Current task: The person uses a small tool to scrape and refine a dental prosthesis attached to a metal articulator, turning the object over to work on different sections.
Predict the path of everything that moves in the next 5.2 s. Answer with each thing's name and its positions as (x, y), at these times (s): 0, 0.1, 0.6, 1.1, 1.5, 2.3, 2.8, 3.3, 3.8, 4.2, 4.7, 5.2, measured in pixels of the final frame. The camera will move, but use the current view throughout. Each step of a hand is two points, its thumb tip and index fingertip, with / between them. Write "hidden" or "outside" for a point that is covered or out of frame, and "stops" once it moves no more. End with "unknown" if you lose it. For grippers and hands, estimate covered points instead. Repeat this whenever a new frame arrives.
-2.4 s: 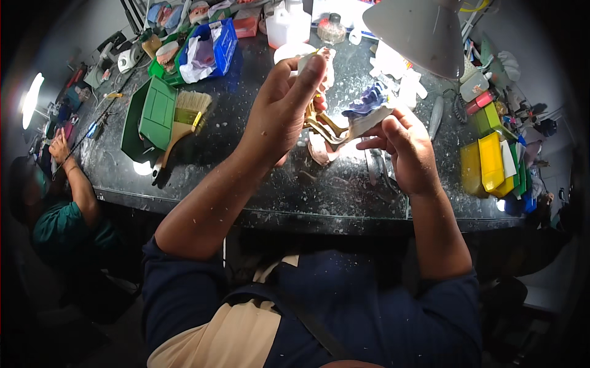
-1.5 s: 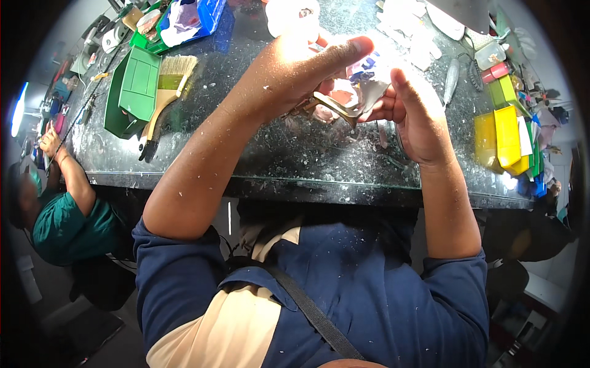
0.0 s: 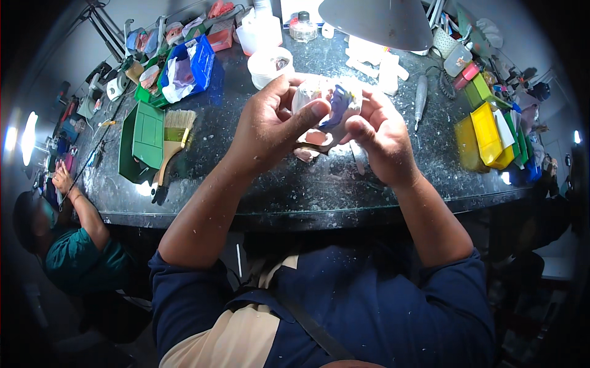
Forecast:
brass articulator with dental casts: (326, 109) (323, 112) (289, 88) (267, 78) (264, 76) (250, 75) (253, 77) (241, 69) (241, 70) (245, 71) (244, 76) (250, 75)
slim pointed metal tool: hidden hidden hidden (396, 175) (400, 174) (405, 174) (358, 130) (307, 99) (309, 105) (317, 104) (304, 109) (329, 106)
left hand: (330, 104)/(315, 83) (334, 110)/(320, 91) (293, 73)/(289, 67) (256, 64)/(265, 59) (240, 62)/(254, 62) (214, 59)/(249, 53) (219, 59)/(256, 53) (203, 54)/(243, 47) (204, 57)/(240, 39) (209, 55)/(249, 45) (206, 56)/(242, 46) (207, 58)/(251, 47)
right hand: (349, 118)/(344, 90) (349, 112)/(345, 91) (334, 109)/(333, 119) (295, 105)/(299, 112) (324, 121)/(331, 115) (411, 175)/(419, 169) (356, 127)/(360, 126) (336, 101)/(345, 97) (341, 94)/(344, 83) (335, 104)/(338, 91) (328, 110)/(339, 106) (344, 106)/(346, 89)

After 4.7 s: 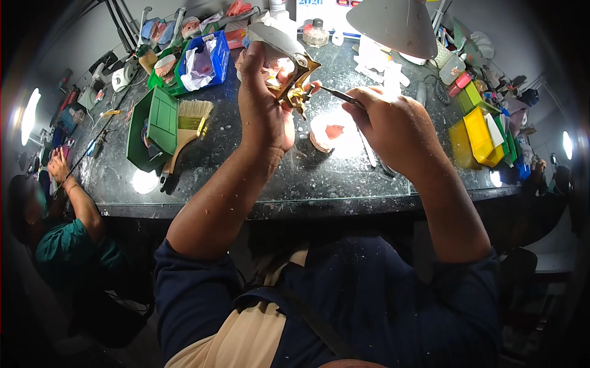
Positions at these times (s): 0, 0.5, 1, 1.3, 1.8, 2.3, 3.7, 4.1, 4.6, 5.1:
brass articulator with dental casts: (281, 66) (285, 67) (297, 73) (299, 75) (297, 67) (306, 72) (317, 80) (318, 83) (321, 86) (318, 79)
slim pointed metal tool: (346, 97) (362, 97) (425, 156) hidden hidden hidden hidden hidden hidden hidden
dark-handled metal pliers: (383, 163) (383, 163) (383, 163) (383, 163) (411, 133) (439, 121) (401, 98) stops
left hand: (255, 41)/(278, 41) (253, 44)/(285, 43) (274, 43)/(295, 42) (281, 46)/(297, 48) (261, 54)/(296, 51) (274, 54)/(298, 53) (297, 54)/(317, 60) (299, 57)/(319, 65) (304, 60)/(323, 68) (317, 71)/(310, 61)
right hand: (352, 104)/(359, 103) (364, 103)/(364, 90) (425, 161)/(435, 156) (393, 150)/(406, 129) (405, 133)/(394, 127) (408, 123)/(403, 128) (364, 108)/(361, 92) (363, 108)/(360, 95) (366, 116)/(368, 107) (365, 118)/(372, 116)

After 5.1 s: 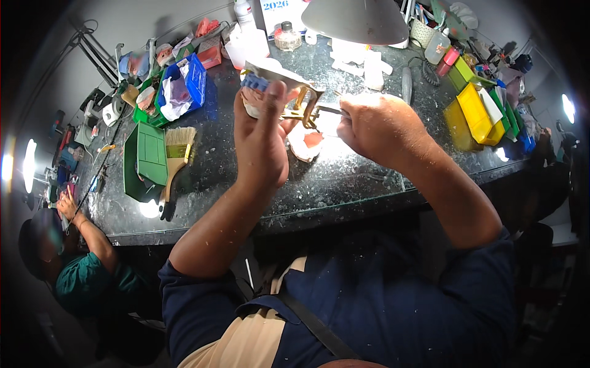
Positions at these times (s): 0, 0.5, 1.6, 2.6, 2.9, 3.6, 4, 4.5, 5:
dark-handled metal pliers: (339, 111) (336, 105) (340, 112) (342, 110) (341, 110) (335, 105) (332, 101) (344, 111) (338, 108)
left hand: (276, 85)/(272, 73) (252, 74)/(257, 64) (301, 96)/(268, 75) (255, 76)/(274, 67) (258, 75)/(272, 67) (279, 83)/(258, 70) (252, 72)/(263, 67) (256, 73)/(277, 70) (260, 74)/(264, 66)
right hand: (342, 120)/(351, 116) (342, 107)/(341, 95) (345, 118)/(352, 119) (333, 115)/(327, 100) (336, 118)/(341, 112) (344, 115)/(343, 102) (340, 104)/(331, 90) (337, 118)/(335, 106) (333, 117)/(340, 112)

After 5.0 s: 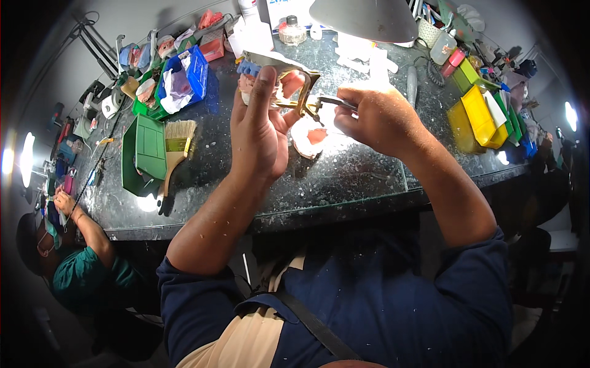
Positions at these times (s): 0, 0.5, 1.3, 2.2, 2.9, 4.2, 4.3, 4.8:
dark-handled metal pliers: (344, 104) (334, 99) (346, 100) (338, 101) (348, 93) (341, 94) (335, 95) (332, 103)
left hand: (265, 66)/(270, 59) (286, 77)/(256, 61) (262, 65)/(278, 56) (302, 83)/(261, 60) (268, 67)/(258, 56) (269, 69)/(266, 62) (266, 69)/(265, 60) (267, 68)/(274, 63)
right hand: (339, 113)/(345, 108) (339, 109)/(343, 102) (339, 105)/(333, 91) (334, 105)/(341, 99) (344, 97)/(350, 89) (337, 100)/(333, 84) (333, 102)/(329, 85) (335, 105)/(328, 85)

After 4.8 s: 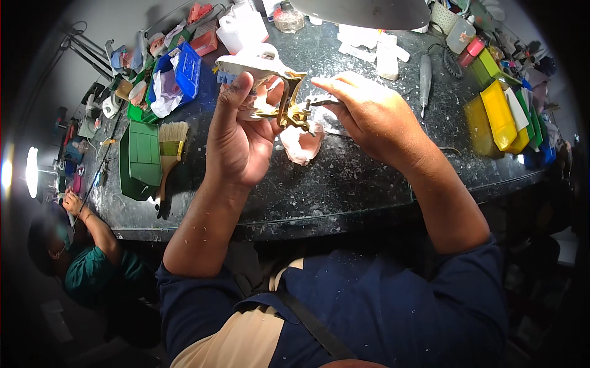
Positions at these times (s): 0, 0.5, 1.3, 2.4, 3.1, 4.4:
dark-handled metal pliers: (328, 101) (338, 112) (334, 98) (333, 108) (327, 93) (328, 98)
left hand: (241, 72)/(256, 60) (242, 75)/(269, 64) (317, 108)/(241, 55) (245, 69)/(265, 61) (302, 99)/(232, 53) (234, 66)/(254, 58)
right hand: (332, 103)/(324, 81) (334, 114)/(338, 100) (332, 103)/(342, 96) (329, 112)/(331, 98) (328, 96)/(337, 92) (333, 100)/(325, 82)

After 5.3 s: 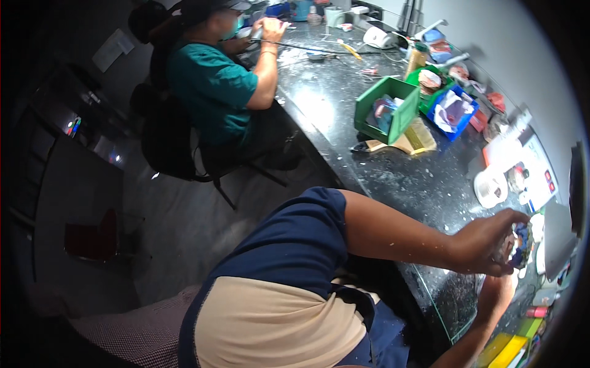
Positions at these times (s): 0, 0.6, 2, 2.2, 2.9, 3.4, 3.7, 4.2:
brass articulator with dental casts: (514, 245) (504, 203) (496, 276) (501, 273) (500, 266) (500, 265) (499, 265) (508, 269)
dark-handled metal pliers: (492, 269) (486, 280) (480, 308) stops
left hand: (500, 268)/(520, 213) (507, 227)/(515, 179) (471, 275)/(525, 242) (470, 285)/(518, 238) (475, 284)/(512, 232) (476, 281)/(513, 234) (475, 283)/(512, 233) (478, 289)/(512, 217)
right hand: (494, 261)/(498, 254) (483, 279)/(490, 276) (483, 281)/(518, 264) (490, 279)/(525, 268) (489, 274)/(525, 258) (488, 271)/(524, 259) (487, 272)/(524, 258) (493, 274)/(530, 264)

